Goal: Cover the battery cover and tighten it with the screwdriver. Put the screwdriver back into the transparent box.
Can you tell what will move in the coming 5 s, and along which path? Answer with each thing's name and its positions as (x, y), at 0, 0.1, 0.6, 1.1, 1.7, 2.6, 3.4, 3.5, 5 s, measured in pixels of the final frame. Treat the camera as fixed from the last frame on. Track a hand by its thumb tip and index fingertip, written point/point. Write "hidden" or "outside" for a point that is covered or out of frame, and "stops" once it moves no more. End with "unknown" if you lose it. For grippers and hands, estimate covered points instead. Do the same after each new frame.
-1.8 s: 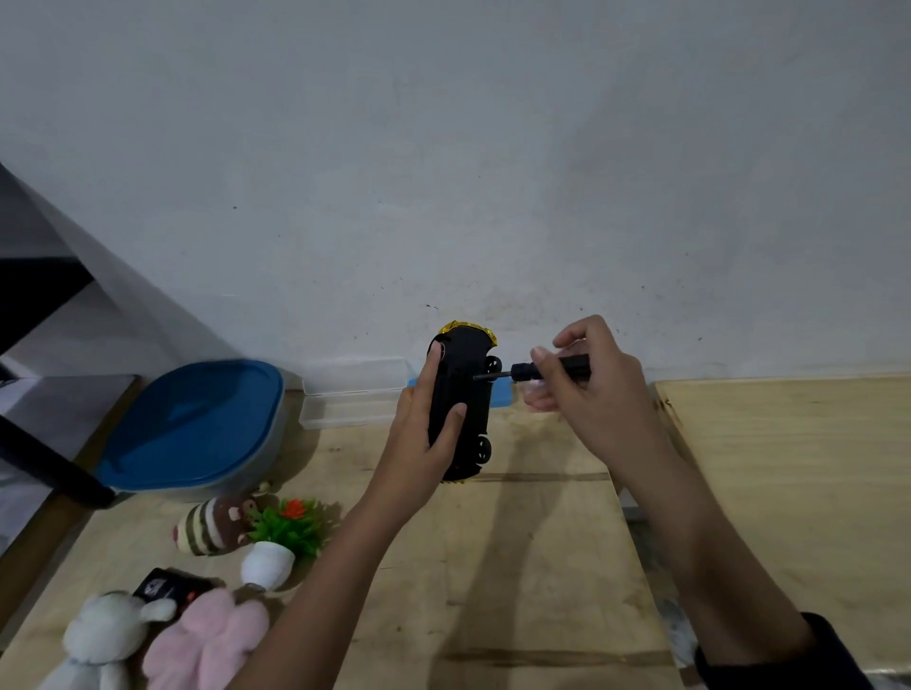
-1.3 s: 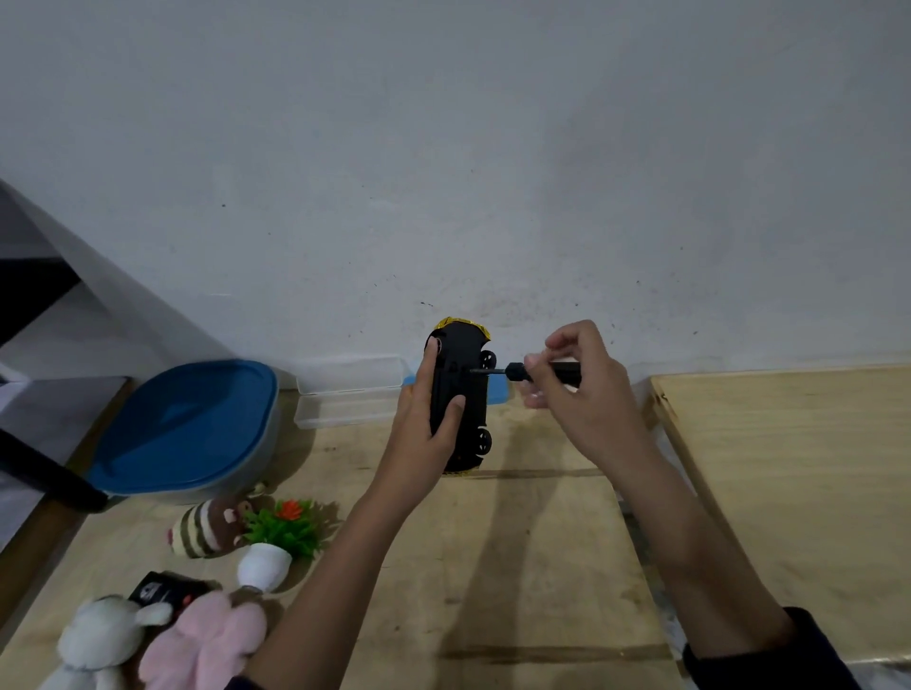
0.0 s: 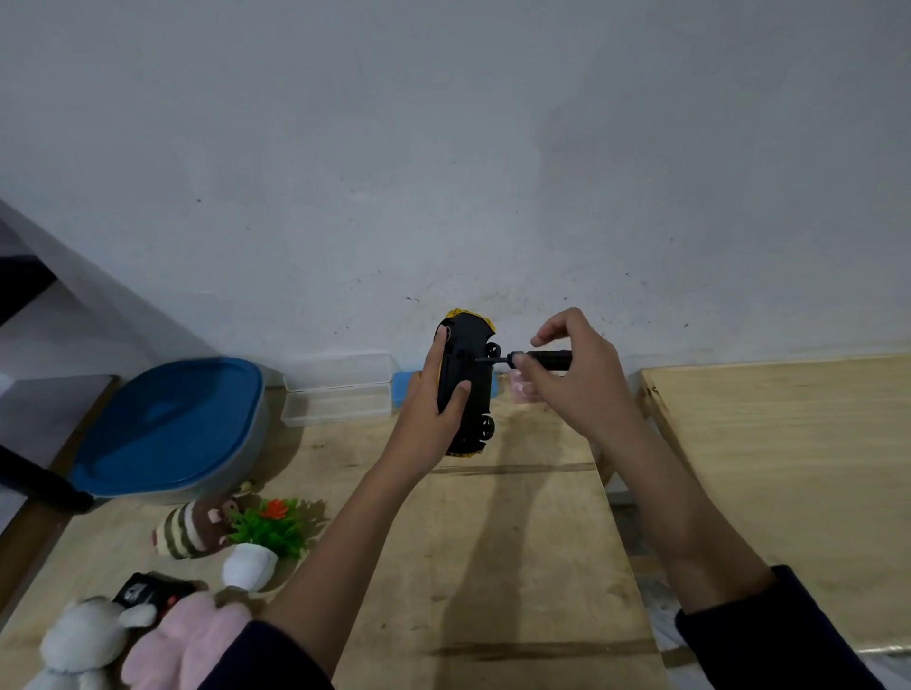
gold toy car: (467, 381) (468, 380) (459, 389) (475, 394) (496, 400) (480, 435) (496, 448) (499, 445) (531, 457)
black screwdriver: (530, 360) (528, 360) (528, 367) (542, 371) (559, 383) (579, 393) (602, 445) (603, 445) (448, 389)
left hand: (469, 375)/(446, 320) (470, 376)/(447, 319) (462, 384)/(440, 325) (475, 387)/(456, 328) (495, 396)/(482, 337) (478, 432)/(461, 379) (515, 452)/(487, 414) (517, 450)/(492, 412) (377, 405)/(354, 384)
right hand: (520, 344)/(540, 337) (524, 343)/(544, 351) (521, 370)/(534, 348) (532, 370)/(541, 368) (563, 357)/(567, 389) (572, 398)/(565, 385) (596, 450)/(595, 438) (596, 449)/(595, 437) (449, 397)/(443, 383)

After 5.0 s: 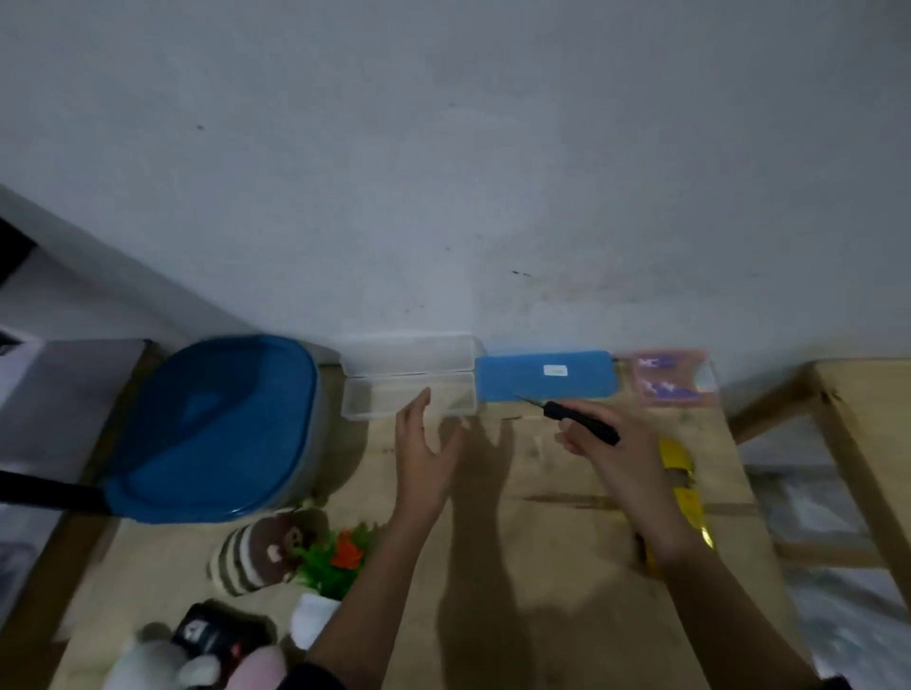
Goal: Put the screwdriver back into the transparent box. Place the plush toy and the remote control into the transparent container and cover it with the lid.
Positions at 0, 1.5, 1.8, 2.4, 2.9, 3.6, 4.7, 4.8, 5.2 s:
black screwdriver: (572, 417) (414, 394) (414, 394) hidden hidden hidden hidden hidden hidden
blue container lid: (216, 428) (216, 428) (216, 428) (216, 428) (216, 428) (216, 428) (219, 426) (213, 428) (191, 419)
left hand: (465, 419)/(431, 385) (409, 392)/(345, 369) (404, 394)/(345, 374) (390, 377)/(355, 361) (381, 377)/(340, 360) (121, 516)/(60, 480) (154, 527)/(135, 479) (150, 529)/(133, 478) (152, 528)/(141, 474)
right hand: (569, 423)/(560, 401) (439, 366)/(440, 341) (438, 384)/(435, 373) (434, 388)/(432, 373) (449, 393)/(436, 379) (185, 461)/(186, 441) (96, 503)/(123, 488) (92, 505)/(118, 491) (75, 495)/(96, 484)

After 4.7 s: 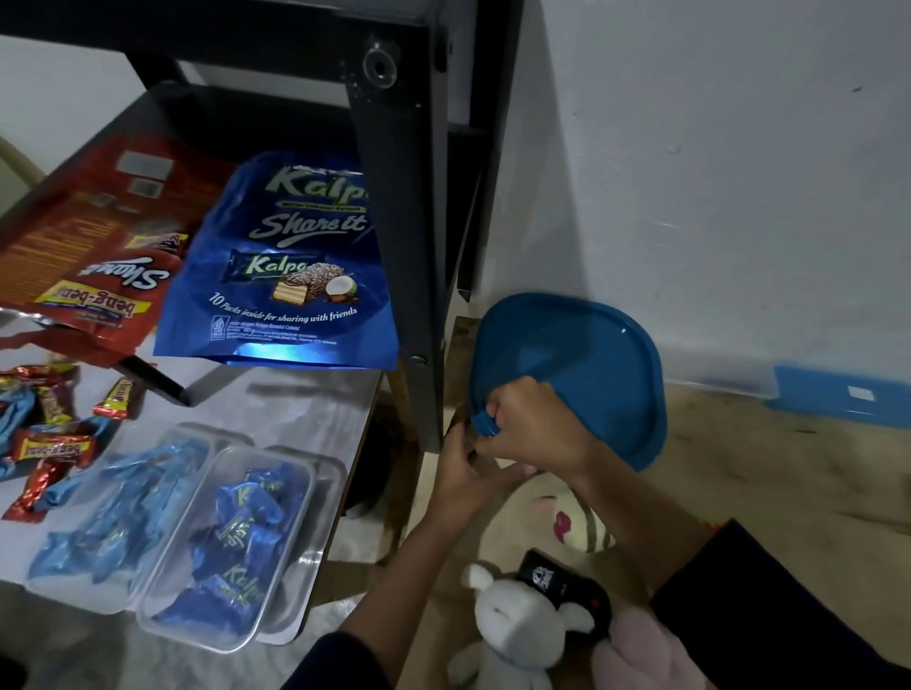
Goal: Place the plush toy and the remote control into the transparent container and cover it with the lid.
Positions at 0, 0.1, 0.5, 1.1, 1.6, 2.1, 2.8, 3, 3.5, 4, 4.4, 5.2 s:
blue container lid: (569, 381) (570, 382) (597, 370) (809, 496) (835, 528) (828, 524) stops
white plush toy: (514, 636) (514, 636) (514, 636) (514, 636) (514, 636) (514, 636) (514, 636) (514, 636) (514, 636) (522, 611) stops
pink flower plush: (643, 656) (643, 656) (643, 656) (643, 656) (643, 656) (643, 656) (643, 656) (643, 656) (643, 656) (643, 656) (636, 628) (633, 649)
striped brown bear plush: (581, 522) (581, 522) (581, 522) (581, 522) (581, 522) (581, 522) (581, 522) (581, 522) (581, 522) (599, 517) stops
left hand: (532, 469)/(498, 417) (534, 470)/(499, 416) (534, 469)/(496, 413) (539, 463)/(500, 396) (528, 463)/(498, 413) (529, 469)/(506, 424) (543, 613)/(514, 551) (533, 600)/(510, 547) (532, 606)/(510, 549) (533, 606)/(513, 551) (541, 611)/(518, 553) (564, 618)/(516, 553)
right hand: (480, 433)/(500, 424) (482, 435)/(503, 426) (524, 424)/(535, 417) (751, 542)/(774, 551) (774, 585)/(778, 567) (806, 548)/(797, 511) (571, 620)/(597, 528) (564, 598)/(585, 501) (568, 577)/(583, 497) (575, 554)/(589, 509) (581, 543)/(589, 505) (562, 567)/(581, 498)

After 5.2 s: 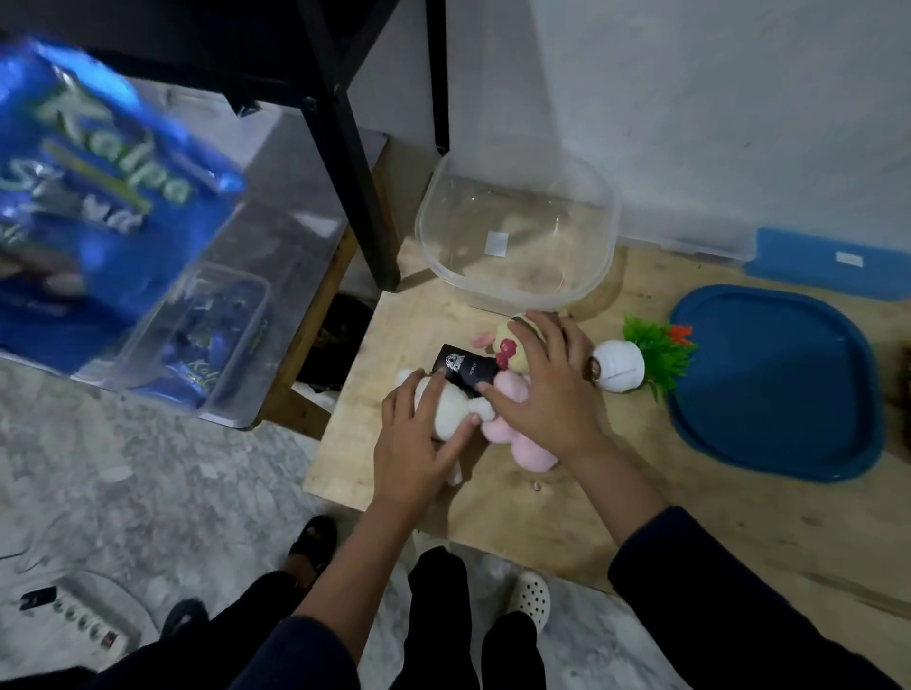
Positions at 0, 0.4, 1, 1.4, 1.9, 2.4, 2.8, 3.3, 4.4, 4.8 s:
white plush toy: (446, 415) (446, 411) (444, 412) (443, 411) (441, 410) (432, 420) (437, 363) (482, 180) (495, 211) (487, 209)
pink flower plush: (521, 423) (523, 418) (525, 421) (530, 419) (529, 401) (546, 396) (605, 360) (558, 230) (530, 260) (545, 259)
striped brown bear plush: (530, 344) (524, 341) (525, 343) (527, 341) (530, 340) (552, 317) (604, 266) (566, 177) (550, 219) (554, 219)
left hand: (476, 413)/(445, 367) (474, 411)/(444, 369) (476, 414)/(447, 370) (471, 411)/(445, 369) (473, 414)/(435, 359) (460, 411)/(423, 355) (467, 355)/(421, 287) (513, 175)/(481, 121) (493, 221)/(501, 175) (467, 238)/(471, 210)
right hand: (486, 381)/(514, 323) (499, 376)/(512, 323) (481, 395)/(501, 323) (513, 449)/(502, 323) (512, 412)/(504, 340) (511, 391)/(539, 297) (556, 356)/(601, 240) (522, 236)/(556, 142) (539, 261)/(544, 189) (599, 254)/(613, 198)

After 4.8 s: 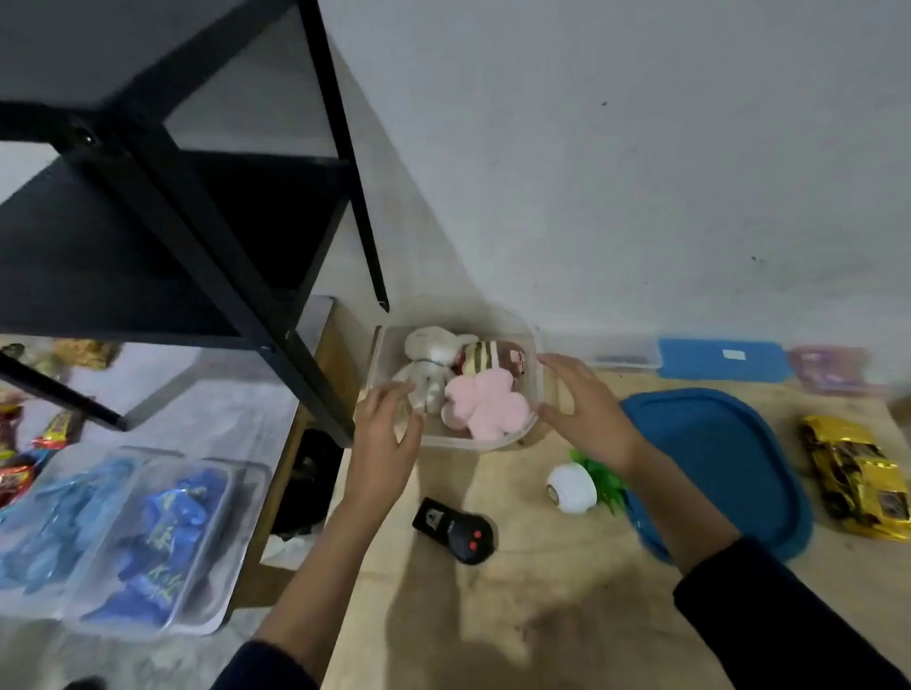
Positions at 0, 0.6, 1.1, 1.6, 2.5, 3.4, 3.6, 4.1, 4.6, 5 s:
black remote control: (455, 531) (463, 541) (447, 556) (440, 426) (429, 352) (441, 318) (444, 315) stops
small artificial potted plant: (588, 484) (592, 486) (604, 493) (587, 402) (455, 420) (447, 409) stops
left hand: (417, 408)/(417, 381) (447, 570)/(463, 504) (444, 574)/(430, 525) (442, 442)/(421, 397) (411, 370)/(424, 341) (426, 338)/(436, 310) (431, 328)/(437, 303) (436, 317)/(439, 299) (431, 327)/(432, 309) (433, 326)/(431, 307)
right hand: (532, 404)/(533, 354) (577, 512)/(559, 456) (586, 522)/(580, 462) (570, 430)/(562, 365) (440, 430)/(430, 397) (519, 337)/(516, 342) (513, 344)/(514, 350) (523, 372)/(506, 361) (488, 371)/(517, 346) (486, 366)/(500, 341)

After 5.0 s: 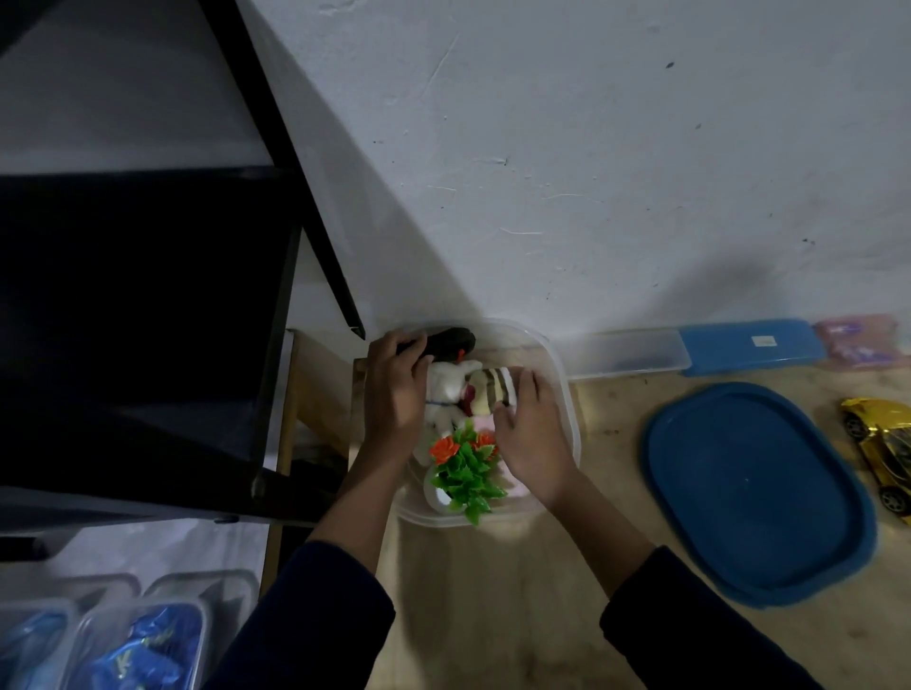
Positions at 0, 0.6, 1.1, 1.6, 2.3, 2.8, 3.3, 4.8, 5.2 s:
black remote control: (443, 344) (444, 346) (447, 349) (455, 355) stops
left hand: (426, 359)/(420, 335) (414, 382)/(416, 345) (410, 376)/(425, 342) (413, 386)/(423, 351) (436, 391)/(430, 358) (435, 394)/(427, 357) (436, 393)/(429, 356) (437, 394)/(431, 356) (429, 397)/(422, 358)
right hand: (501, 403)/(511, 367) (488, 413)/(521, 360) (483, 422)/(499, 367) (489, 423)/(504, 368) (491, 424)/(500, 360) (505, 409)/(505, 364) (540, 406)/(525, 373) (521, 419)/(505, 375) (504, 411)/(514, 374)

